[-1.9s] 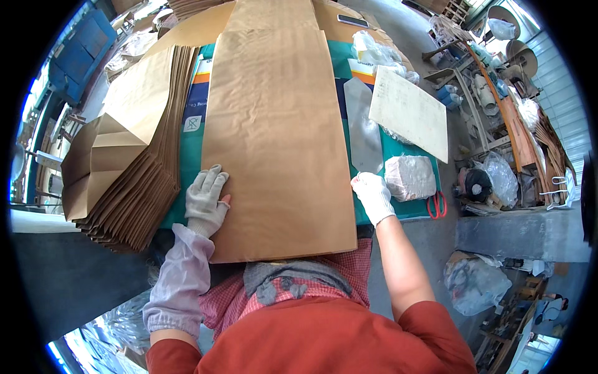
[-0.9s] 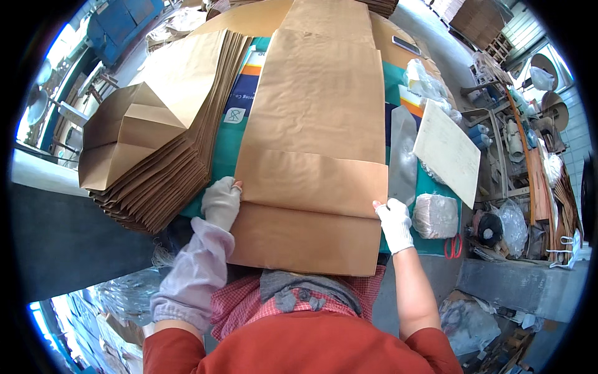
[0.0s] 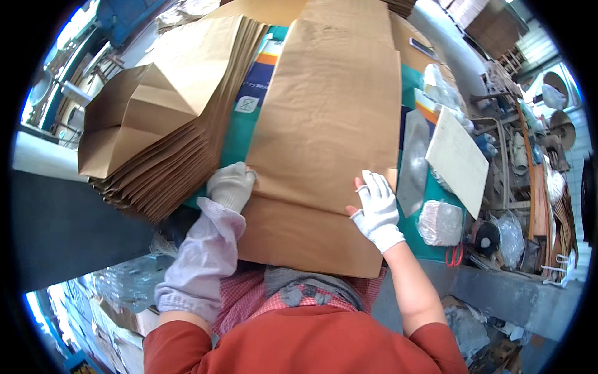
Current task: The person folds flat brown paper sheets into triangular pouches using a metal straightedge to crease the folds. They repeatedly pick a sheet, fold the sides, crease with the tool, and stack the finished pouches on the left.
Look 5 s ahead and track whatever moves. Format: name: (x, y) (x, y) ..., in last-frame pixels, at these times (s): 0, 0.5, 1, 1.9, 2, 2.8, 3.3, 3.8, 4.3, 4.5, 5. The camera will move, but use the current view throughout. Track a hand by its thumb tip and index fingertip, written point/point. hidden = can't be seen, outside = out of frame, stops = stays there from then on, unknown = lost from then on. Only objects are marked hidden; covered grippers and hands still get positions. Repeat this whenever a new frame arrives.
brown paper bag sheet: (332, 114) (334, 119) (338, 113) (344, 120) (338, 125) (335, 136) (338, 134) (330, 132) stops
left hand: (251, 170)/(243, 172) (274, 203)/(278, 161) (304, 171)/(297, 146) (300, 144)/(306, 134) (289, 187)/(289, 183) (330, 216)/(337, 197) (327, 200)/(327, 186) (272, 211)/(272, 175) (278, 222)/(281, 181) stops
right hand: (349, 209)/(360, 180) (347, 209)/(361, 176) (367, 223)/(375, 202) (340, 263)/(348, 243) (404, 252)/(399, 215) (350, 224)/(366, 194) (349, 228)/(363, 198) (328, 200)/(342, 169) (390, 170)/(396, 164) (396, 172)/(421, 172) (406, 168)/(415, 169)

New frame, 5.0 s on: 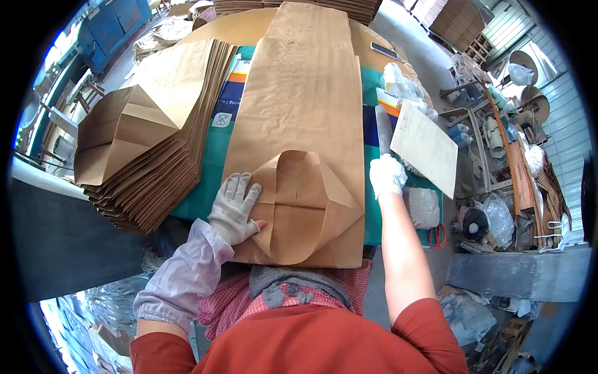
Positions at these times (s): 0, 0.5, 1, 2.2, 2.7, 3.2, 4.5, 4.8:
brown paper bag sheet: (299, 136) (299, 136) (299, 136) (299, 136) (299, 136) (299, 136) (294, 123) (292, 133)
pointed metal straightedge plate: (384, 147) (354, 150) (290, 211) (287, 207) (288, 210) (287, 209) hidden (279, 206)
left hand: (260, 225)/(256, 186) (269, 223)/(267, 181) (247, 231)/(220, 194) (238, 238)/(243, 213) unknown
right hand: (374, 161)/(384, 162) (359, 161)/(378, 156) (326, 196)/(331, 195) (287, 229)/(289, 196) (283, 229)/(287, 196) (286, 228)/(290, 197) (312, 200)/(321, 191) (308, 232)/(311, 203)

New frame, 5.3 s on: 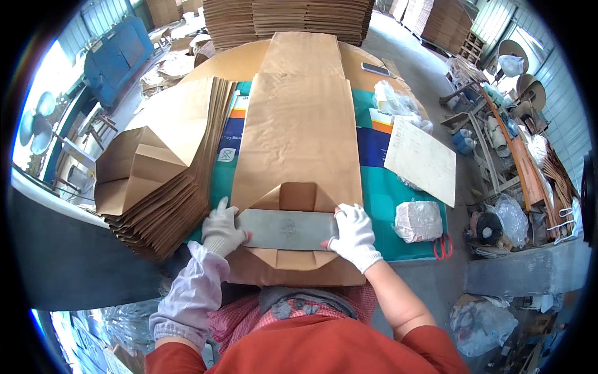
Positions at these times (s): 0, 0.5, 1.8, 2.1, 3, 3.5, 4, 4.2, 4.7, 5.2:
brown paper bag sheet: (299, 164) (294, 176) (176, 139) stops
brown paper bag sheet: hidden hidden (303, 191) (306, 195) (303, 167) (300, 162) (302, 164) (304, 166) (306, 159) (302, 164)
pointed metal straightedge plate: (288, 230) (343, 176) stops
left hand: (247, 229)/(238, 207) (242, 218)/(243, 215) (239, 240)/(242, 221) (254, 235)/(257, 217) (243, 220)/(238, 228) (245, 219)/(241, 223) (303, 246)/(314, 212) (264, 241)/(260, 206) (291, 202)/(277, 189) (280, 233)/(278, 203)
right hand: (325, 234)/(337, 210) (352, 234)/(358, 220) (366, 240)/(373, 233) (370, 236)/(371, 238) (363, 232)/(371, 237) (362, 221)/(364, 207) (296, 228)/(292, 201) (336, 236)/(344, 207) (351, 248)/(354, 232) (313, 237)/(313, 212)

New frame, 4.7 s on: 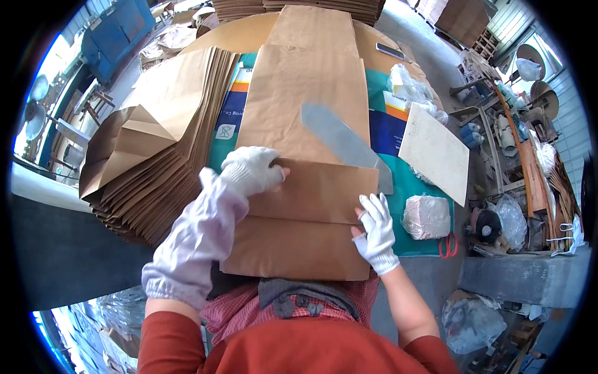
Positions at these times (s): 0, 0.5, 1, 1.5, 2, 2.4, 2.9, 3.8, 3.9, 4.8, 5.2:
brown paper bag sheet: (306, 126) (303, 129) (304, 135) (306, 153) (300, 147) stops
pointed metal straightedge plate: (347, 147) (347, 147) (347, 147) (347, 147) (347, 147) (347, 147) (347, 147) (329, 145) (307, 170) (289, 218) (300, 218)
left hand: (287, 175)/(271, 160) (272, 211)/(271, 175) (273, 180)/(280, 167) (334, 253)/(349, 236) (310, 198)/(310, 170) (321, 215)/(319, 193) (257, 224)/(253, 194) (294, 218)/(289, 181) (292, 223)/(283, 186) (259, 249)/(257, 223) (248, 249)/(256, 226)
right hand: (353, 229)/(357, 212) (311, 216)/(312, 187) (373, 252)/(369, 212) (398, 212)/(362, 200) (333, 231)/(341, 202) (336, 233)/(345, 205) (312, 209)/(323, 180) (362, 159)/(370, 158) (355, 175)/(361, 176) (329, 203)/(332, 199) (296, 238)/(299, 205)

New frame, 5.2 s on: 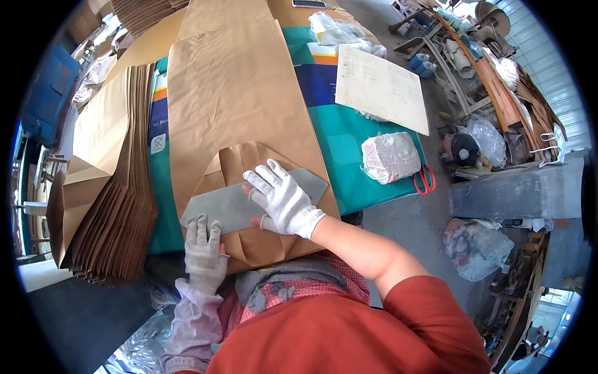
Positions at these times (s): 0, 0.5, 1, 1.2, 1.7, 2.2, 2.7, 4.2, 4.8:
brown paper bag sheet: (241, 126) (241, 126) (233, 118) (227, 107) (229, 107) (228, 130) (240, 133) (98, 144) (98, 144)
pointed metal straightedge plate: (254, 200) (250, 204) (243, 195) (243, 195) (246, 195) (249, 196) (270, 121) (291, 112) (291, 112)
left hand: (219, 248)/(216, 224) (221, 253)/(215, 225) (226, 228)/(221, 223) (232, 218)/(213, 196) (234, 216)/(237, 192) (205, 205)/(196, 181) (186, 214)/(182, 209) (163, 237)/(156, 211) (204, 214)/(200, 194)
right hand: (257, 221)/(247, 187) (257, 215)/(249, 189) (298, 211)/(298, 202) (289, 203)/(294, 172) (285, 197)/(280, 182) (292, 167)/(292, 155) (307, 126)/(308, 116) (325, 185)/(335, 163) (334, 174)/(333, 163)

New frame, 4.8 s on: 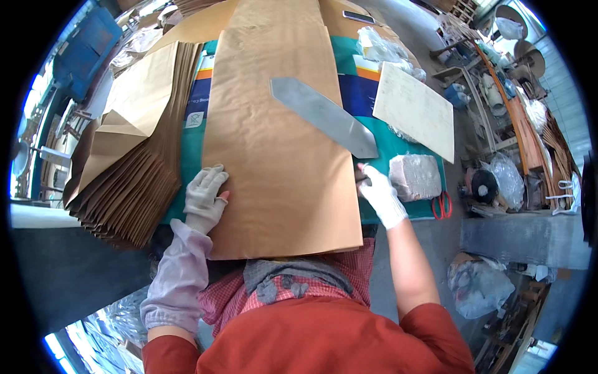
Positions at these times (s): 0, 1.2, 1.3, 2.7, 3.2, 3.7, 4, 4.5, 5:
brown paper bag sheet: (278, 138) (270, 108) (269, 105) (267, 100) (266, 100) (280, 132) (279, 126) (276, 122) (275, 120)
left hand: (224, 195)/(225, 174) (213, 179)/(211, 183) (211, 177)/(210, 180) (240, 197)/(237, 156) (243, 164)/(242, 137) (263, 244)/(261, 227) (320, 219)/(336, 198) (283, 178)/(287, 149) (286, 178)/(287, 163)
right hand: (357, 183)/(357, 172) (329, 178)/(327, 154) (310, 191)/(310, 159) (301, 209)/(303, 169) (275, 203)/(273, 194) (379, 193)/(348, 178) (374, 175)/(341, 169) (317, 208)/(321, 173) (323, 210)/(320, 184)

